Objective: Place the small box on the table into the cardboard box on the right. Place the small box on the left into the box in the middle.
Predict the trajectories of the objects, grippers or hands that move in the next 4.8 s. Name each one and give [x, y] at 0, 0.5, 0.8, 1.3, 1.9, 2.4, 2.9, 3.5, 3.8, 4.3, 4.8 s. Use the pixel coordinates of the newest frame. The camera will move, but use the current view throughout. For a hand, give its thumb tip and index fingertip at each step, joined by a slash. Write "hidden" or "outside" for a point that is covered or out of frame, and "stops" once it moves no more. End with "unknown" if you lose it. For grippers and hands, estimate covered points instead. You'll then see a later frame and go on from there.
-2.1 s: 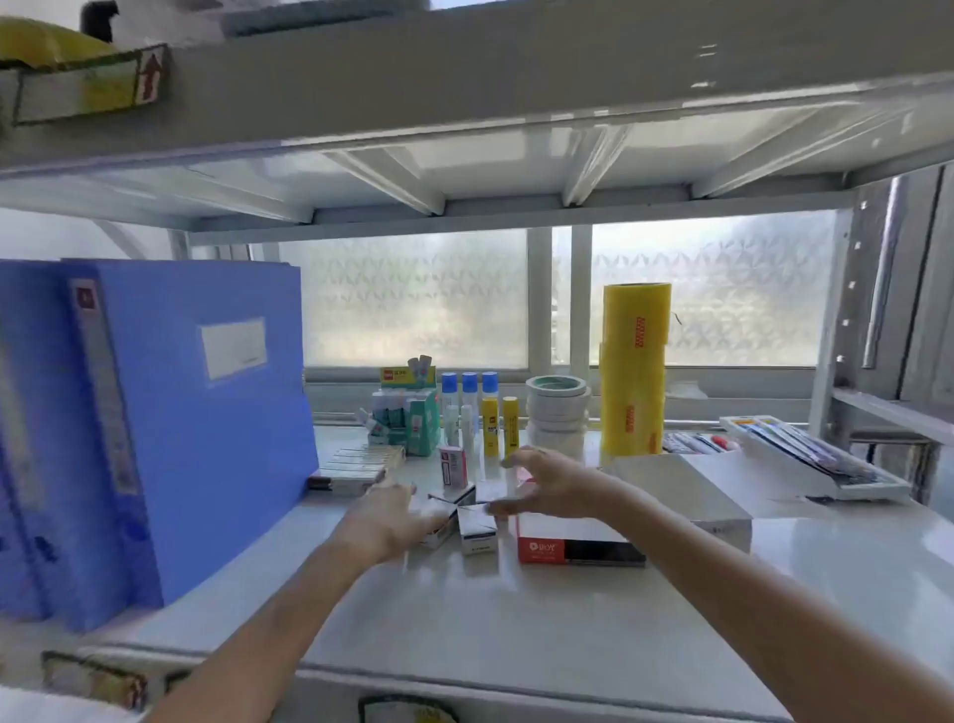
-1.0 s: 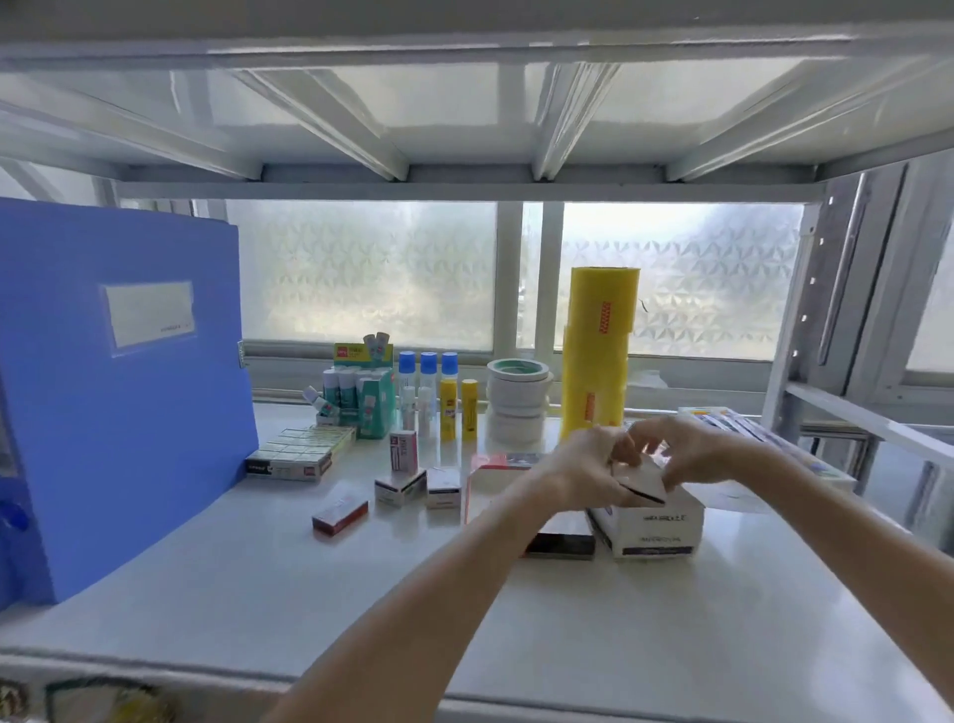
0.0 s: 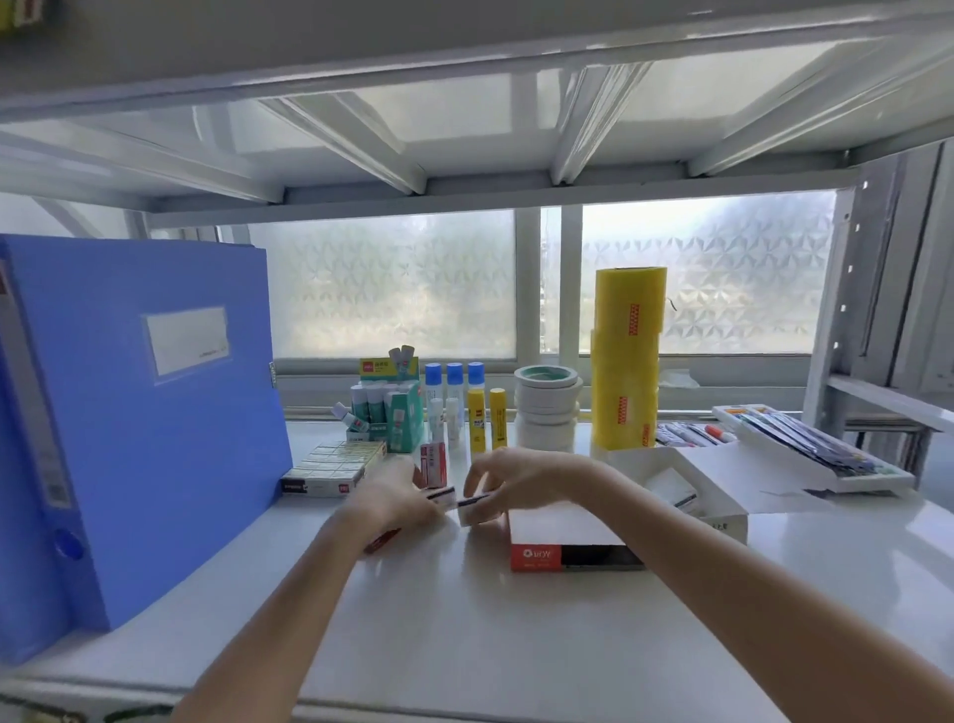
small white clip box: [438, 498] [550, 442] [644, 469] hidden hidden [641, 483] stops
small white clip box: [475, 508] [677, 437] [691, 481] [700, 494] stops
small red staple box: [432, 464] [432, 464] [432, 464] [432, 464] [369, 485] [313, 503] [557, 501] [544, 506] [545, 522] stops
small red staple box: [380, 540] [380, 540] [380, 540] [380, 540] [375, 545] [371, 549] [589, 498] [580, 508] [582, 517] [576, 523] [574, 521]
left hand: [448, 514]/[425, 497] [563, 443]/[534, 429] [664, 462]/[673, 437] [647, 490]/[650, 488] [440, 474]/[433, 464] [325, 509]/[318, 506] [557, 492]/[556, 475] [550, 486]/[547, 479] [556, 499]/[558, 497] [553, 535]/[554, 501] [562, 535]/[553, 500]
right hand: [461, 517]/[466, 494] [673, 465]/[666, 421] [699, 513]/[666, 467] [709, 510]/[678, 480] [567, 475]/[556, 452] [373, 546]/[386, 538] [584, 517]/[581, 491] [595, 503]/[565, 491] [586, 530]/[579, 513] [581, 532]/[562, 496] [580, 524]/[557, 486]

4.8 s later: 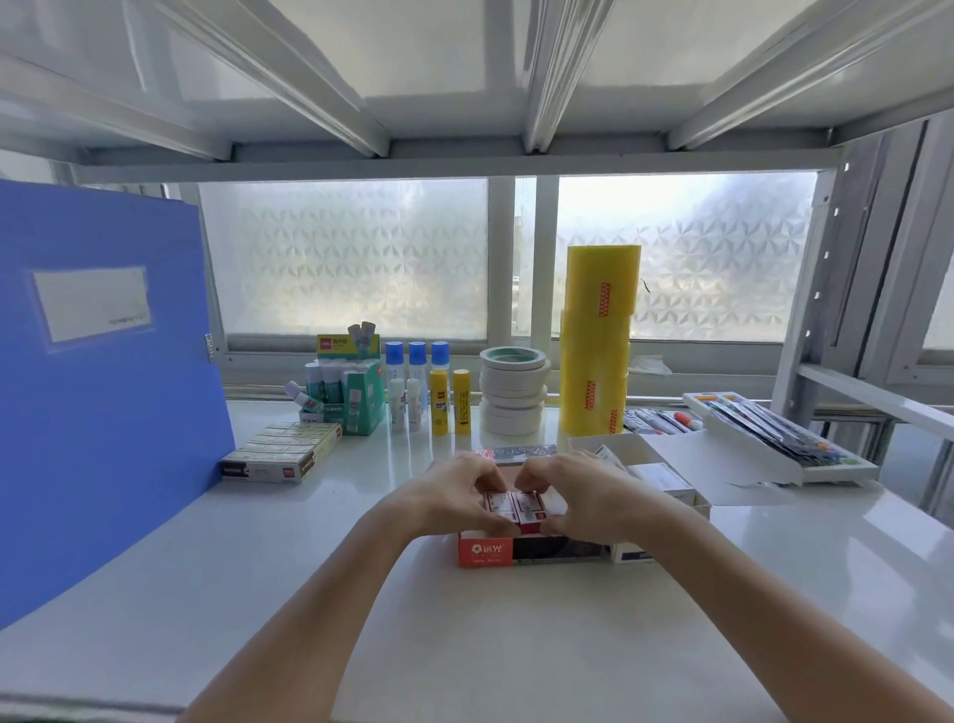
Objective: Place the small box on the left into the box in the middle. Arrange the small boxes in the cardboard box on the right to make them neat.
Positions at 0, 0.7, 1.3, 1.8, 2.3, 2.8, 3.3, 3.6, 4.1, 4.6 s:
red and black cardboard tray: [529, 543] [529, 543] [495, 517] [477, 515] [511, 511] stops
small white clip box: [602, 471] [602, 471] [602, 471] [602, 471] [608, 469] [608, 479] stops
small red staple box: [499, 508] [500, 504] [476, 499] [456, 495] hidden hidden hidden hidden hidden hidden
left hand: [517, 524]/[511, 487] [533, 525]/[523, 502] [501, 523]/[502, 492] [480, 524]/[484, 499] [613, 460]/[601, 443] [606, 474]/[635, 431] [624, 487]/[623, 473] [621, 481]/[624, 462] [613, 476]/[613, 457] [615, 500]/[611, 480]
right hand: [536, 514]/[514, 473] [534, 512]/[513, 477] [497, 533]/[483, 535] [473, 532]/[456, 522] [664, 495]/[642, 457] [670, 505]/[637, 464] [666, 504]/[634, 464] [671, 504]/[636, 467] [666, 504]/[636, 467] [664, 492]/[636, 449]

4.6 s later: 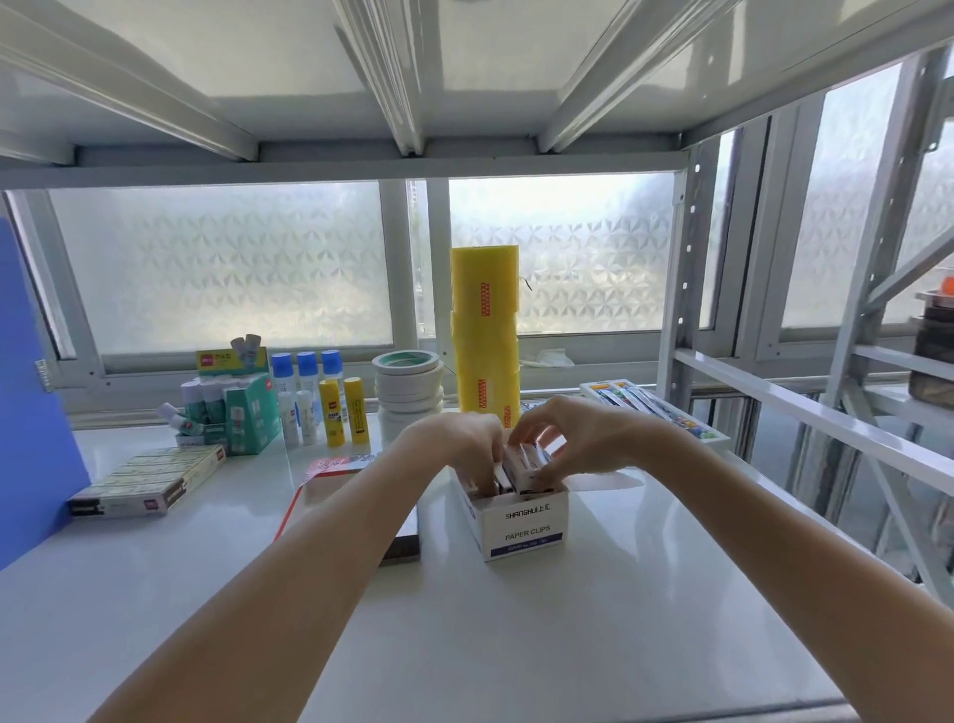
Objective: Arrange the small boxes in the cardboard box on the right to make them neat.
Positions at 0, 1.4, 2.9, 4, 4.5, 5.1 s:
small white clip box: [496, 479] [504, 459] [501, 486] [488, 467] [476, 469] [497, 470]
small white clip box: [526, 465] [561, 468] [529, 477] [523, 465] [525, 467] [528, 449]
left hand: [495, 495]/[496, 475] [504, 486]/[504, 442] [500, 514]/[497, 513] [485, 489]/[507, 442] [460, 483]/[489, 453] [513, 491]/[512, 453]
right hand: [528, 484]/[508, 444] [559, 488]/[542, 446] [531, 506]/[517, 466] [522, 488]/[509, 443] [531, 494]/[512, 447] [529, 475]/[512, 428]

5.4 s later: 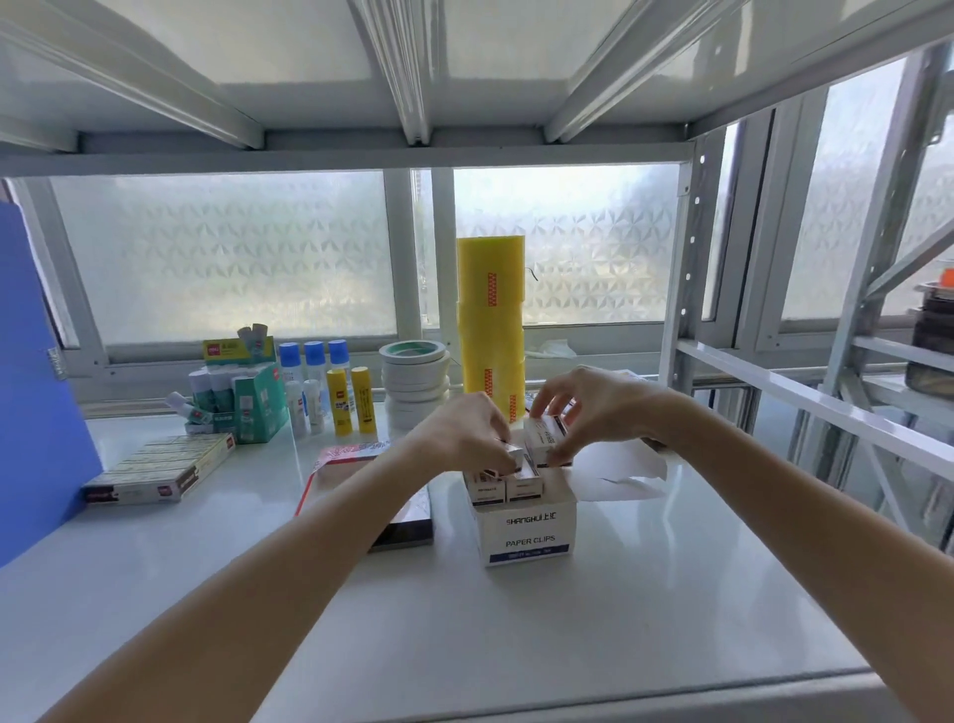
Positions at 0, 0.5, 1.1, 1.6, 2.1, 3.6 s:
white paper clips carton: [525, 523] [525, 523] [525, 523] [525, 523] [525, 523] [477, 506]
small white clip box: [507, 458] [502, 496] [491, 474] [494, 475] [478, 462] [463, 460]
small white clip box: [543, 440] [528, 486] [516, 470] [517, 471] [505, 457] [495, 455]
left hand: [517, 460]/[512, 443] [484, 510]/[504, 477] [481, 501]/[488, 461] [474, 503]/[478, 498] [460, 493]/[473, 473] [335, 474]/[331, 496]
right hand: [544, 463]/[528, 418] [537, 505]/[516, 474] [536, 506]/[513, 466] [526, 505]/[506, 468] [513, 498]/[502, 461] [528, 463]/[523, 477]

